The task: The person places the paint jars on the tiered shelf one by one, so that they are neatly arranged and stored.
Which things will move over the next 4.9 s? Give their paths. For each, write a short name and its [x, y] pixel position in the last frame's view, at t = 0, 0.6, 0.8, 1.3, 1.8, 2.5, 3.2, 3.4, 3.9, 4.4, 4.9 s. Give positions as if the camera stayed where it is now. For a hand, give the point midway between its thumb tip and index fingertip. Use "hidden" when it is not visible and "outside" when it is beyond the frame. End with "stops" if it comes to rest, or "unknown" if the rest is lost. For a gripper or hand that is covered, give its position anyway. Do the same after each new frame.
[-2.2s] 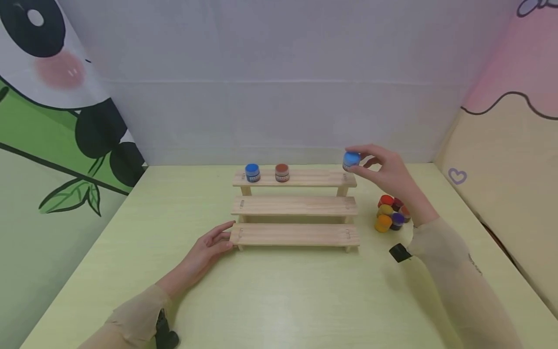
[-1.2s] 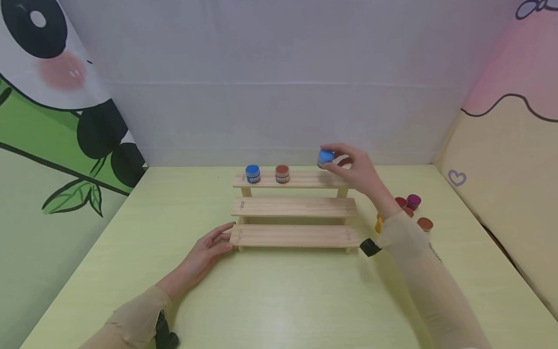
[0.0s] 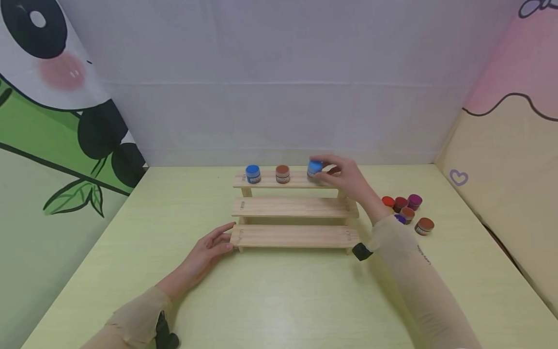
right hand: [305, 167] [304, 171] [304, 171] [304, 172] [305, 172] [307, 169] [318, 169] [325, 171] [348, 180] [371, 190] [388, 199]

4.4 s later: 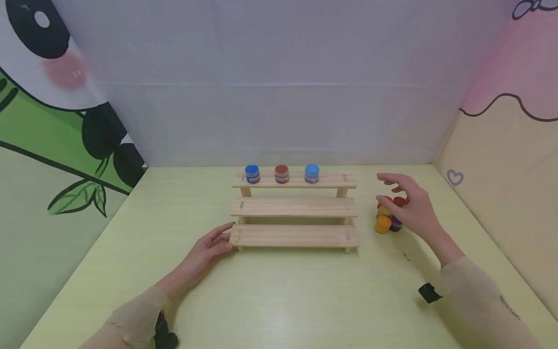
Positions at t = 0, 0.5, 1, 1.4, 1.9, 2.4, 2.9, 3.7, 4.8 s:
right hand: [370, 189] [388, 198] [401, 206] [407, 211] [408, 219] [410, 224] [411, 226] [411, 225] [414, 214]

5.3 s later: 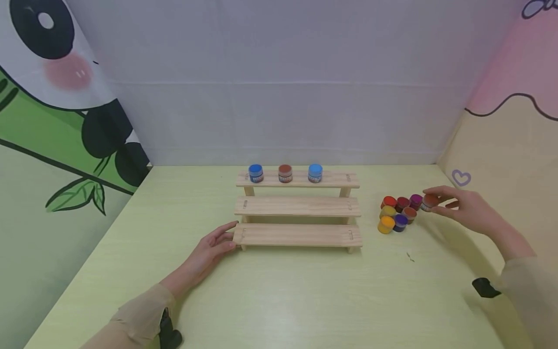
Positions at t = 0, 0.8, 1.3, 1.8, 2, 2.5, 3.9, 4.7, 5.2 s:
brown paint jar: [429, 203] [413, 184] [393, 176] [374, 171] [368, 170] [357, 169] [344, 175] stops
right hand: [417, 202] [402, 185] [382, 177] [364, 171] [359, 170] [348, 169] [334, 173] stops

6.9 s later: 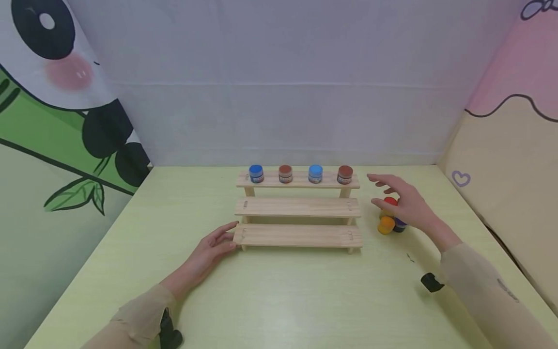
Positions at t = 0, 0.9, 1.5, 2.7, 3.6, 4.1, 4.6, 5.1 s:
orange-yellow paint jar: [386, 225] [386, 225] [387, 226] [387, 229] [389, 208] [392, 197] [386, 192] [372, 190]
right hand: [362, 190] [375, 220] [377, 224] [377, 229] [380, 208] [384, 196] [377, 192] [364, 191]

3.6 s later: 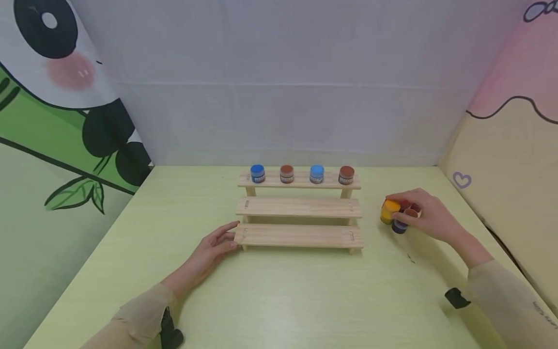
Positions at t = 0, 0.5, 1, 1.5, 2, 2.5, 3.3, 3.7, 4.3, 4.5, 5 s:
orange-yellow paint jar: [390, 209] [392, 198] [387, 193] [373, 191] [350, 191] [327, 194] [297, 195] [283, 195] [265, 198] [263, 200] [260, 202]
right hand: [381, 209] [385, 197] [378, 193] [365, 192] [341, 190] [318, 191] [289, 192] [274, 194] [256, 197] [253, 198] [250, 200]

